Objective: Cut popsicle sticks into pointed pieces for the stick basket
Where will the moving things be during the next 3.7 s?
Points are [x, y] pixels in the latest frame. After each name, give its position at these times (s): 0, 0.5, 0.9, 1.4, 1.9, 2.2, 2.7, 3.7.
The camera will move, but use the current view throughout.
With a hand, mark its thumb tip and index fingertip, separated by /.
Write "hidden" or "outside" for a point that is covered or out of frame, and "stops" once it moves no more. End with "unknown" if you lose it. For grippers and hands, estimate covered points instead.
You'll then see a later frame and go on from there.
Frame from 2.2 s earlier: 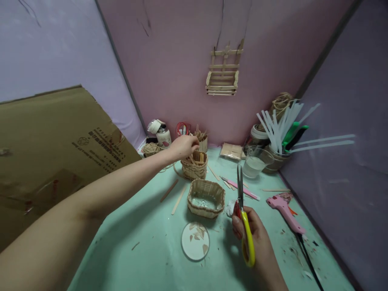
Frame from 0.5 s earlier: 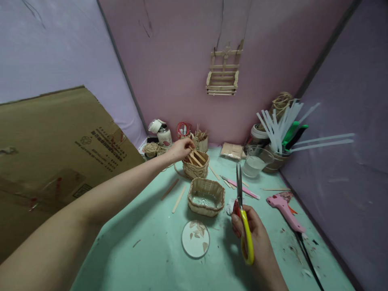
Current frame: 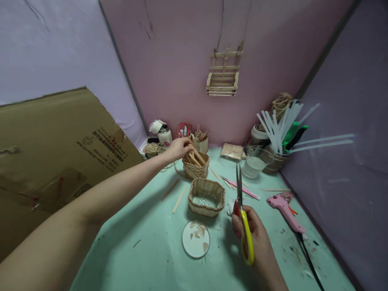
yellow and red scissors: [241, 209] [241, 208] [242, 208] [242, 209] [241, 209] [240, 208] [238, 208] [251, 210]
left hand: [192, 148]/[193, 148] [193, 147]/[192, 149] [190, 146]/[191, 147] [194, 145]/[192, 146] [193, 144]/[189, 144] [194, 143]/[193, 147] [178, 148]/[177, 150] [153, 172]/[160, 172]

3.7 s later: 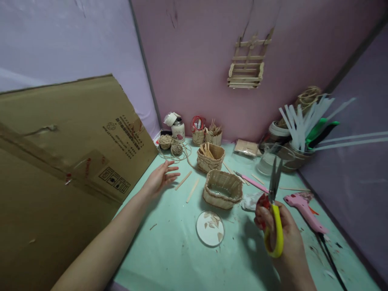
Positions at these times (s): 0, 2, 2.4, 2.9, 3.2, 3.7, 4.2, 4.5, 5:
yellow and red scissors: [272, 202] outside [296, 262] [276, 253] [275, 267] [254, 284] [232, 272] [231, 273] [223, 264]
crumpled white tissue: [250, 203] [235, 278] [170, 175] stops
pale popsicle stick: [192, 191] [192, 191] [192, 191] [198, 184] [192, 187] [214, 251] [212, 263] [212, 266] [210, 272]
left hand: [169, 160]/[174, 162] [219, 268]/[233, 272] [163, 174]/[167, 165] [192, 185]/[196, 182] [191, 190]/[192, 192] [220, 240]/[217, 234] [217, 238]/[215, 241] [217, 241]/[213, 243] [216, 240]/[210, 246]
right hand: [256, 204]/[260, 204] [242, 280]/[255, 270] [260, 252]/[269, 256] [247, 254]/[257, 251] [249, 276]/[258, 266] outside/[245, 290] outside/[233, 289] outside [221, 274]/outside

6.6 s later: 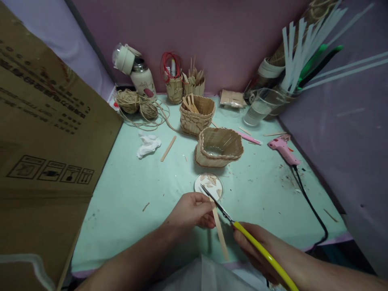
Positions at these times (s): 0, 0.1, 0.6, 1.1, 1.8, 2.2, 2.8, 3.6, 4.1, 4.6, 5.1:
yellow and red scissors: [232, 222] [235, 221] [242, 219] [249, 218] [249, 224] [244, 223] [243, 226] [239, 226] stops
pale popsicle stick: [219, 231] [218, 232] [209, 193] [206, 189] [218, 214] [218, 211] [218, 218] [220, 225] [220, 225] [221, 225] [220, 228]
left hand: [220, 206]/[215, 210] [220, 206]/[214, 210] [205, 187]/[199, 187] [205, 187]/[198, 185] [227, 227]/[228, 210] [230, 213]/[225, 219] [227, 201]/[221, 212] [225, 205]/[220, 216] [226, 207]/[222, 216] [227, 209]/[224, 218] [227, 213]/[224, 220]
right hand: [227, 230]/[236, 248] [231, 227]/[238, 247] [242, 225]/[250, 252] [248, 220]/[254, 251] [248, 234]/[255, 254] [242, 234]/[246, 247] [239, 237]/[248, 248] unknown

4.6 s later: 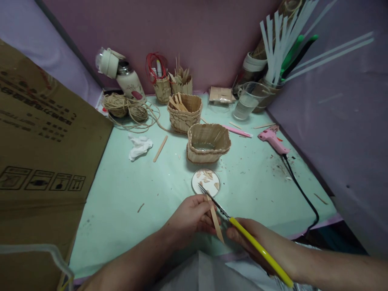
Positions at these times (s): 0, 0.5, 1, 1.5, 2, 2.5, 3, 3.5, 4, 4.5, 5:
yellow and red scissors: [229, 218] [229, 217] [227, 216] [257, 196] [280, 129] [264, 134] [258, 136] [252, 138] stops
pale popsicle stick: [215, 219] [215, 222] [218, 221] [191, 205] [170, 151] [172, 150] [185, 167] [167, 153] [174, 159] stops
tan popsicle stick: [160, 149] [160, 149] [160, 149] [160, 149] [160, 149] [160, 149] [160, 149] [160, 149] [165, 140] [163, 148] [170, 154]
left hand: [219, 202]/[217, 211] [219, 206]/[216, 213] [218, 204]/[218, 212] [195, 188]/[196, 195] [175, 154]/[175, 156] [176, 156]/[175, 157] [194, 174]/[197, 178] [166, 155]/[172, 157] [163, 144]/[166, 142] [172, 138]/[168, 141] [175, 141]/[169, 138]
right hand: [220, 228]/[232, 245] [220, 228]/[232, 242] [217, 225]/[230, 243] [267, 198]/[255, 220] [291, 121]/[263, 143] [268, 130]/[252, 147] [260, 132]/[248, 149] [253, 135]/[243, 152] [252, 136]/[242, 152] stops

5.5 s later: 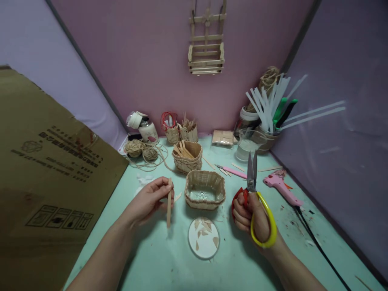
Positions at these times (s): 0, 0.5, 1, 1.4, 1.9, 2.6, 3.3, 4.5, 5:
yellow and red scissors: [252, 191] [254, 192] [258, 191] [256, 191] [259, 192] [257, 193] [320, 190] [312, 191] [298, 187]
tan popsicle stick: [169, 204] [163, 141] [241, 114] [255, 131] [262, 133] [258, 125] [299, 149] [263, 135] [265, 131]
left hand: [173, 185]/[171, 187] [155, 136]/[144, 129] [230, 106]/[224, 107] [251, 128]/[251, 127] [255, 125]/[253, 124] [248, 118]/[250, 115] [285, 163]/[277, 165] [254, 127]/[253, 128] [256, 125]/[254, 128]
right hand: [249, 189]/[243, 205] [252, 191]/[245, 208] [257, 189]/[246, 206] [257, 191]/[244, 206] [262, 193]/[245, 207] [258, 194]/[244, 207] [285, 180]/[284, 184] [282, 183]/[284, 194] [272, 184]/[272, 194]

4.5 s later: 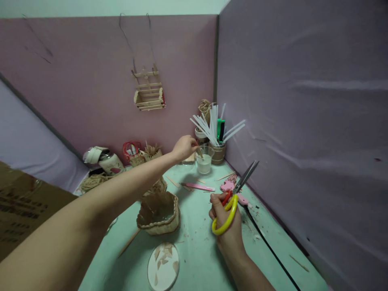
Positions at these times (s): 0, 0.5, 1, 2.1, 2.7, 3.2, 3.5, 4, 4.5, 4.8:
yellow and red scissors: [234, 193] [227, 192] [221, 193] [206, 208] [194, 261] outside outside outside outside outside
tan popsicle stick: [200, 154] [204, 150] [197, 145] [142, 236] outside outside outside outside outside outside
left hand: [199, 147]/[198, 148] [202, 144]/[201, 147] [197, 145]/[196, 147] [114, 242]/[114, 249] outside outside outside outside [158, 289]/outside outside
right hand: [213, 192]/[220, 201] [207, 195]/[213, 203] [201, 197]/[209, 205] [184, 225]/[197, 222] [171, 284]/[186, 276] outside outside outside outside outside

